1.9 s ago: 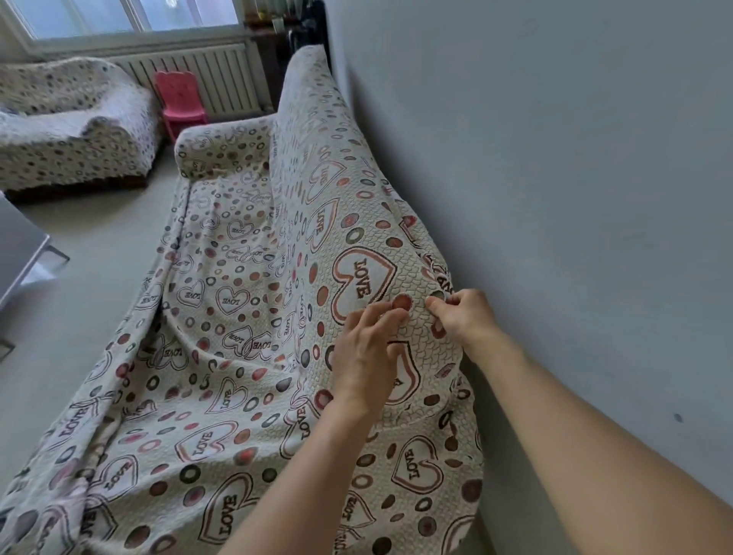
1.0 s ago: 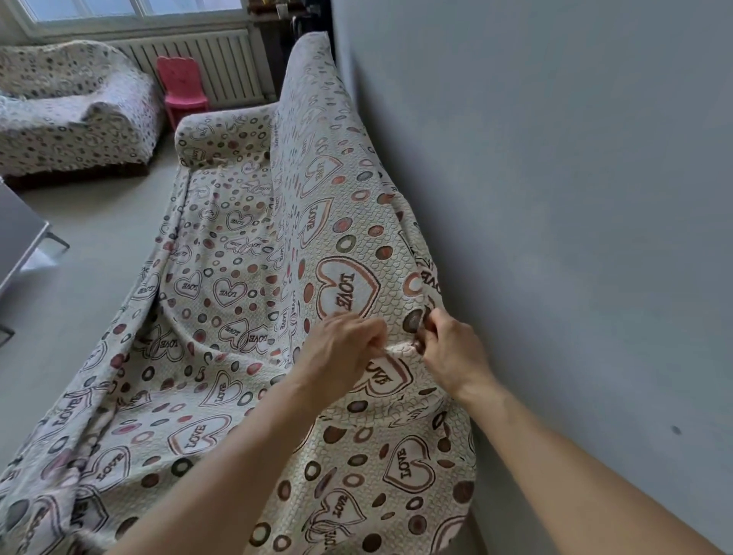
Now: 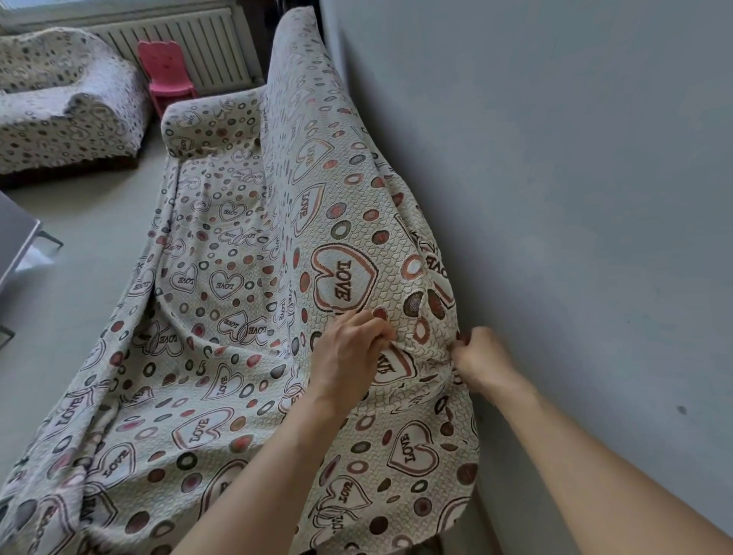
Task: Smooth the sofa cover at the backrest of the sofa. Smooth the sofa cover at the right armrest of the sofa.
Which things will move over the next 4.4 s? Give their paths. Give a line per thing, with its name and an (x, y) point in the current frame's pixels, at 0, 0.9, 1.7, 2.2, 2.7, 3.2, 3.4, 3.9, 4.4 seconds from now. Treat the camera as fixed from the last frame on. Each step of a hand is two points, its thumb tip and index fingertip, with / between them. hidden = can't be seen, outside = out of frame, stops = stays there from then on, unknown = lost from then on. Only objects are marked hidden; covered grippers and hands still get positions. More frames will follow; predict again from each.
cream sofa cover with LOVE hearts and dots: (278, 320) (280, 322) (281, 319) (271, 328) (263, 328) (261, 326) (261, 327) (270, 336) (278, 338)
left hand: (386, 338)/(391, 337) (385, 391)/(400, 377) (393, 404)/(409, 401) (348, 415)/(331, 394) (332, 406)/(336, 408) (332, 414)/(336, 415) (335, 412)/(334, 414) (343, 422)/(340, 429) (333, 416)/(331, 419)
right hand: (455, 345)/(460, 358) (445, 366)/(443, 367) (443, 374)/(430, 370) (422, 387)/(413, 385) (389, 415)/(385, 416) (378, 407)/(375, 431) (363, 404)/(358, 423) (378, 415)/(383, 419) (389, 416)/(386, 414)

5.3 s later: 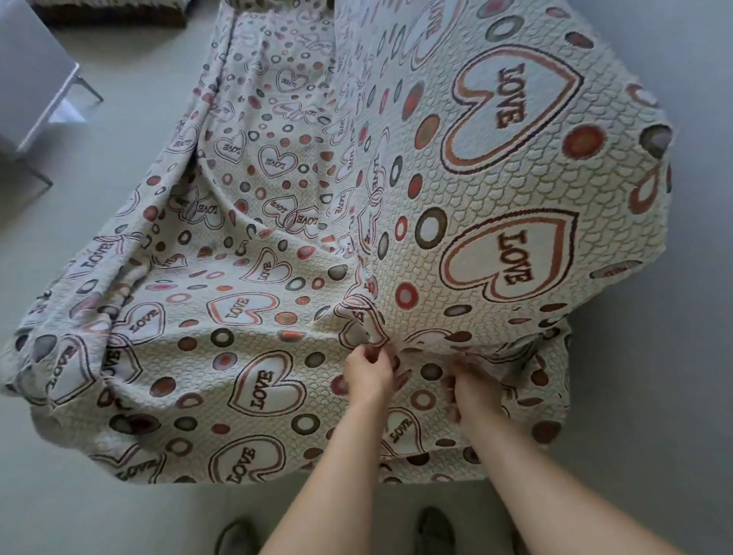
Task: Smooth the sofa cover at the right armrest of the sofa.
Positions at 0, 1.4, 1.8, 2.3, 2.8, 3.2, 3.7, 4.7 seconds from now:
cream sofa cover with LOVE hearts and dots: (344, 229) (261, 238) (198, 239) (121, 239) (112, 242) (74, 240) (31, 249) (96, 265)
left hand: (388, 347)/(390, 351) (103, 355)/(84, 317) (33, 356)/(15, 352) (5, 364)/outside (21, 359)/(13, 370) outside outside (22, 375)/(23, 374)
right hand: (451, 359)/(447, 371) (207, 377)/(212, 387) (24, 372)/(66, 357) (78, 365)/(58, 379) (55, 370)/(50, 375) (28, 389)/(33, 356) outside (44, 401)/(58, 402)

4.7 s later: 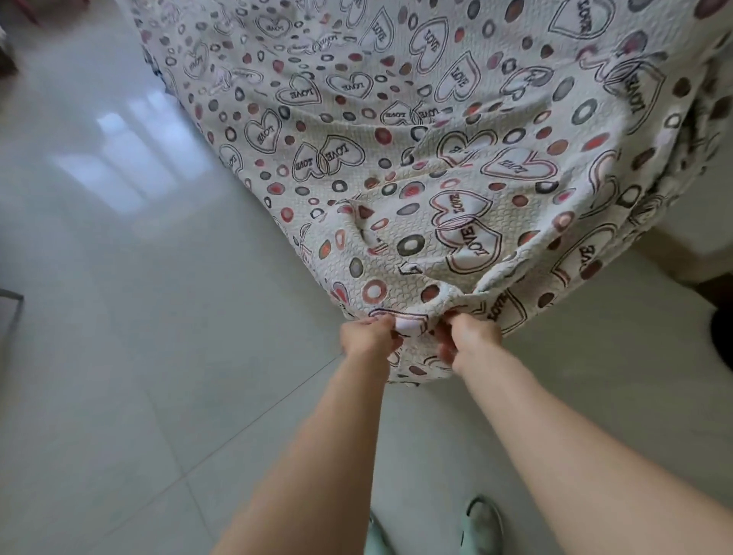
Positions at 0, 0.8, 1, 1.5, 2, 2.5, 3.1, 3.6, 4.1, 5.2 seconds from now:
cream sofa cover with LOVE hearts and dots: (441, 143) (450, 147) (456, 140) (452, 137) (468, 142) (497, 154) (522, 141) (543, 125) (549, 108) (588, 84)
left hand: (397, 319)/(391, 323) (374, 335)/(376, 343) (374, 341)/(378, 347) (396, 297)/(383, 290) (450, 292)/(442, 281) (517, 341)/(530, 311) (567, 276)/(563, 245) (639, 224)/(644, 193) (662, 173)/(663, 180) (715, 138)/(703, 132)
right hand: (442, 320)/(445, 319) (461, 327)/(455, 334) (464, 338)/(459, 345) (482, 356)/(481, 365) (499, 329)/(500, 338) (530, 325)/(529, 339) (633, 217)/(612, 209) (654, 234)/(646, 232) (679, 151)/(664, 139) outside

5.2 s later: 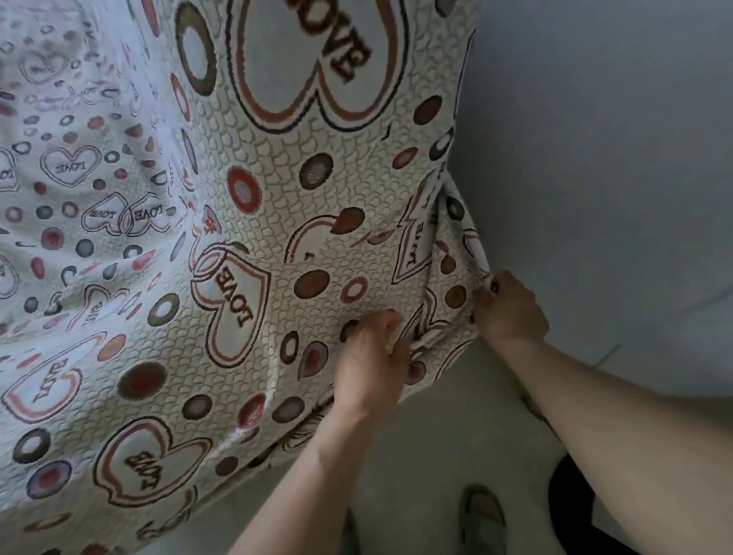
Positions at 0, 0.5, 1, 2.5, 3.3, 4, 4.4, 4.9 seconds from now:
cream sofa cover with LOVE hearts and dots: (212, 246) (246, 246) (262, 241) (264, 241) (278, 250) (264, 268) (261, 272) (268, 280)
left hand: (402, 337)/(399, 319) (468, 326)/(466, 285) (475, 314)/(469, 278) (467, 293)/(477, 300) (489, 301)/(470, 276) (505, 341)/(478, 300) (507, 366)/(476, 314) (500, 357)/(472, 311)
right hand: (481, 289)/(491, 298) (485, 289)/(486, 299) (485, 293)/(485, 308) (485, 252)/(488, 265) (493, 268)/(484, 258) (491, 282)/(499, 291) (486, 293)/(478, 297) (485, 288)/(474, 296)

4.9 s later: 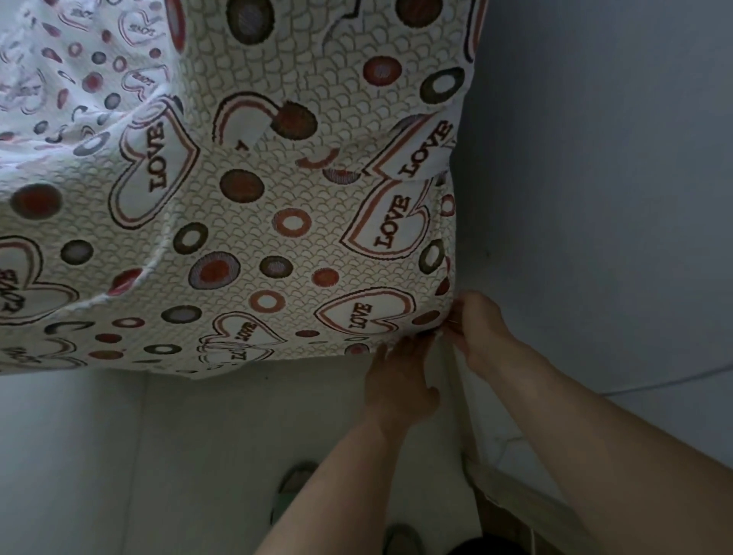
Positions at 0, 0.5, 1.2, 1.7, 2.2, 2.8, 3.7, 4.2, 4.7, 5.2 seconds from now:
cream sofa cover with LOVE hearts and dots: (229, 183) (249, 194) (257, 256) (260, 261) (248, 264) (229, 250) (170, 209) (103, 66) outside outside
left hand: (435, 385)/(432, 324) (428, 376)/(419, 331) (398, 337)/(393, 332) (394, 328)/(399, 347) (354, 335)/(359, 339) (312, 338)/(314, 345) (208, 304)/(177, 262) (168, 314)/(156, 245) outside outside
right hand: (453, 302)/(436, 304) (447, 290)/(424, 293) (432, 323)/(429, 333) (433, 327)/(430, 328) (434, 326)/(429, 330) (370, 316)/(374, 312) (245, 294)/(243, 270) (159, 300)/(146, 254) outside outside

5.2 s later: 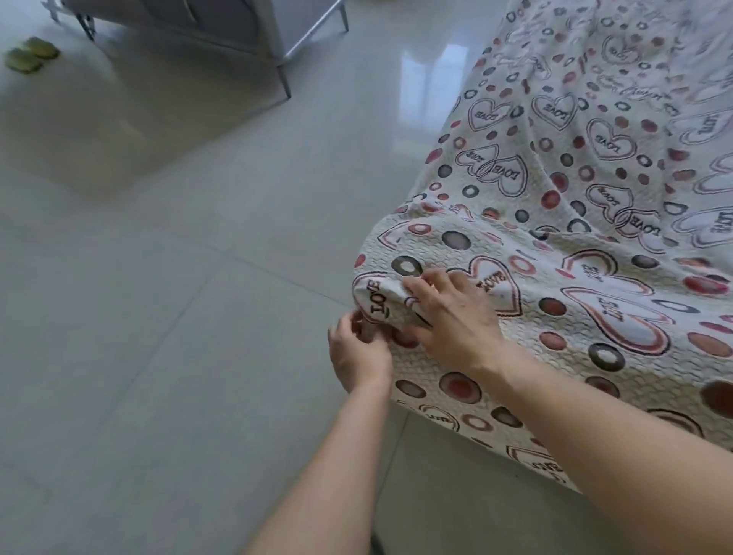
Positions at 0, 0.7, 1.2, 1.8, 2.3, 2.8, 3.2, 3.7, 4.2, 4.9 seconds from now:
cream sofa cover with LOVE hearts and dots: (596, 235) (530, 197) (519, 177) (509, 177) (539, 163) (529, 161) (505, 167) (507, 168) (517, 182) (552, 191)
left hand: (377, 327)/(364, 315) (369, 301)/(364, 307) (374, 276)/(375, 299) (381, 285)/(366, 301) (394, 229)/(386, 220) (410, 214)/(405, 216) (392, 225)/(392, 222) (405, 220)/(396, 223) (397, 211)/(390, 213) (437, 219)/(415, 236)
right hand: (403, 322)/(406, 281) (380, 271)/(388, 276) (383, 270)/(391, 274) (393, 211)/(388, 212) (401, 234)/(429, 213) (420, 214)/(425, 213) (410, 205)/(411, 204) (410, 206)/(421, 207) (418, 212)/(435, 232) (444, 218)/(466, 237)

